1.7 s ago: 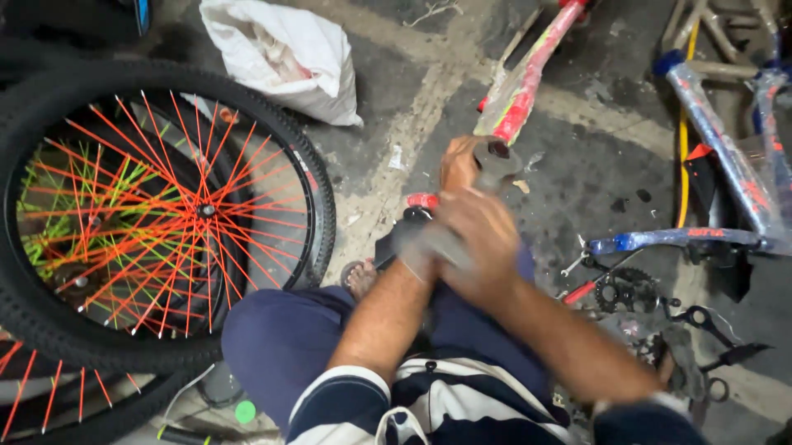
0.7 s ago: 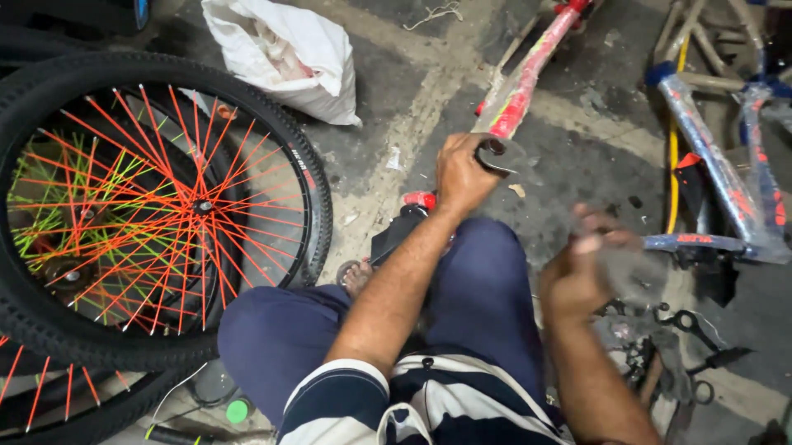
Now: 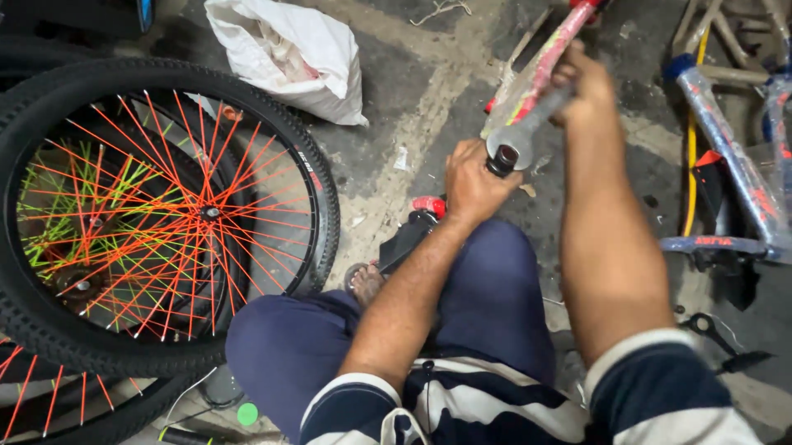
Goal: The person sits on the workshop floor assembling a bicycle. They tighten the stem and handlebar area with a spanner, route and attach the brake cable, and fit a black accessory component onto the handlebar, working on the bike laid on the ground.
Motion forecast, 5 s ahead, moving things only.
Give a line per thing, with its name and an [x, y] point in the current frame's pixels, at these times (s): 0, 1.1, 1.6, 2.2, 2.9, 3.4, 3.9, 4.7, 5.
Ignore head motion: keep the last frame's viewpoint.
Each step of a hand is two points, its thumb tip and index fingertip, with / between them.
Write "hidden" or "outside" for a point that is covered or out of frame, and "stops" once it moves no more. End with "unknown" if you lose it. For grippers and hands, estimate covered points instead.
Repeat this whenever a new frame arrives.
large silver open-ended spanner: [536, 116] [542, 147] [593, 153] [663, 161] [653, 224] [646, 264] [547, 162] [542, 152] [552, 154]
red bicycle frame with fork: [530, 89] [527, 91] [542, 91] [535, 108] [528, 124] [524, 134] [536, 111] stops
right hand: [575, 37]/[570, 45] [605, 103]/[596, 104] [403, 83]/[397, 49] [763, 94]/[713, 115] [678, 312]/[664, 299] [615, 253]/[614, 254] [550, 167]/[546, 150] [554, 150]/[544, 135] [550, 164]/[552, 139]

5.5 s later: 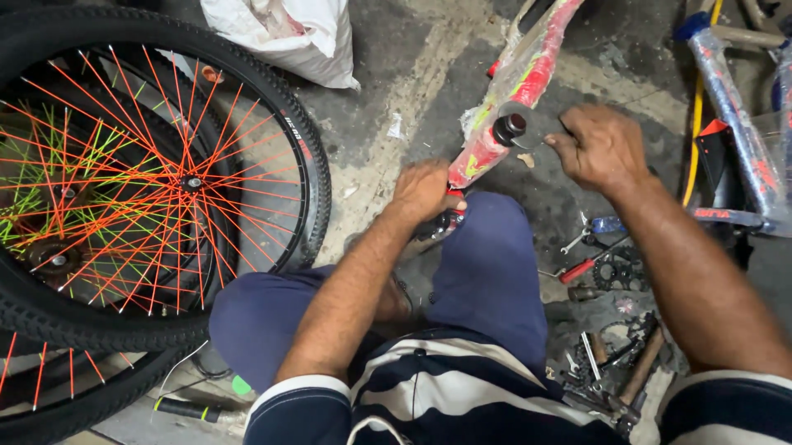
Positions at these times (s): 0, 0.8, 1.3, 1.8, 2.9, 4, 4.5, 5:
large silver open-ended spanner: [551, 133] [527, 287] [510, 326] stops
red bicycle frame with fork: [528, 77] [507, 122] [511, 123] [495, 137] [492, 93] [491, 87] hidden hidden
left hand: [462, 208]/[445, 175] [487, 136]/[466, 104] [482, 123]/[466, 118] [481, 132]/[468, 113] [438, 105]/[425, 87] [452, 88]/[435, 58] unknown
right hand: [549, 140]/[568, 130] [523, 289]/[529, 289] [524, 335]/[527, 333] [502, 346]/[503, 342] [553, 443]/[564, 442] outside outside outside

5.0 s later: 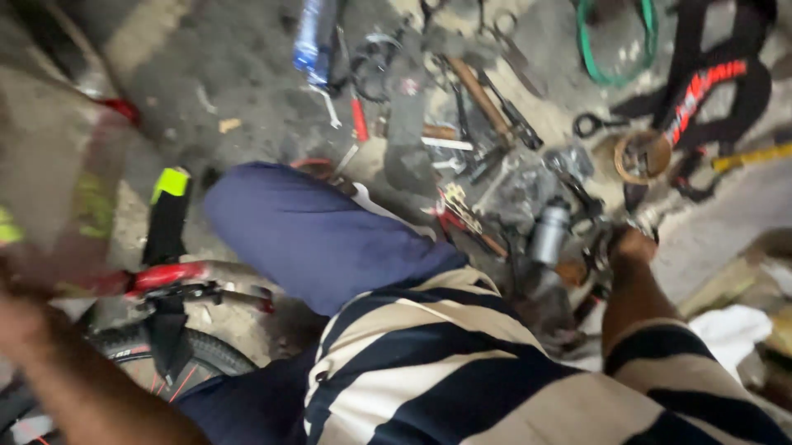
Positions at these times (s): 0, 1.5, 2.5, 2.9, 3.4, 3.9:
right hand: [607, 229]/[610, 228] outside [47, 66]/[53, 68] outside outside outside

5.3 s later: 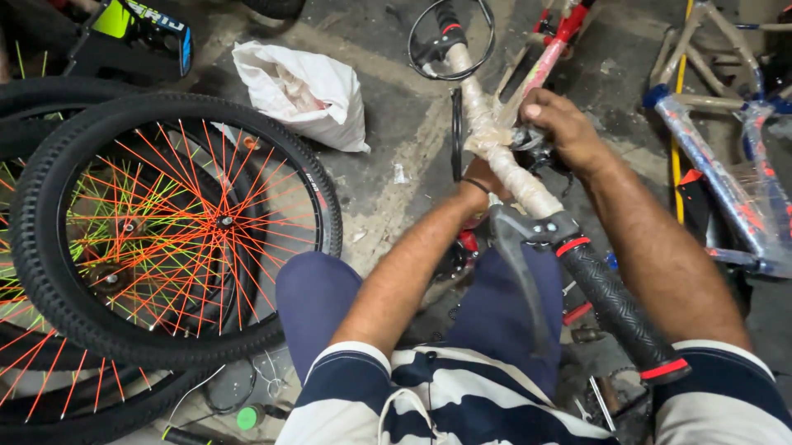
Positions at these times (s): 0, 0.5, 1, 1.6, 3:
red bicycle frame with fork: [530, 89] [523, 95] [518, 108] [508, 123] [548, 63]
wrapped handlebar with black grips and brake cables: [493, 146] [688, 57] [588, 88] [560, 100] [476, 119]
left hand: [535, 182]/[525, 151] [523, 177]/[513, 138] [506, 165]/[496, 145] [512, 176]/[487, 147] [473, 152]/[462, 142]
right hand: [531, 111]/[518, 115] [703, 19]/[652, 40] [641, 15]/[598, 28] [600, 35]/[559, 44] [506, 75]/[490, 73]

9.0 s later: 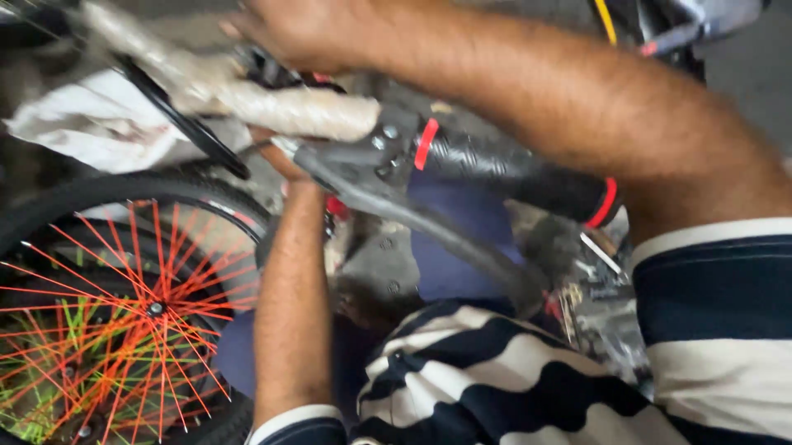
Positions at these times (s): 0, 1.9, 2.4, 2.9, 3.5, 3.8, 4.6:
red bicycle frame with fork: [319, 82] [272, 90] [270, 85] [268, 80] outside outside outside
wrapped handlebar with black grips and brake cables: [223, 96] hidden hidden hidden [265, 53] [293, 39] [316, 49]
small silver spanner: hidden [532, 156] [532, 156] [532, 156] [532, 156] [524, 156] outside
left hand: [312, 105]/[303, 103] [241, 126]/[214, 111] unknown
right hand: [248, 45]/[260, 14] [538, 216]/[554, 213] [554, 290]/[573, 272] [570, 259]/[572, 255] [549, 189]/[558, 191] [511, 125]/[515, 125] outside

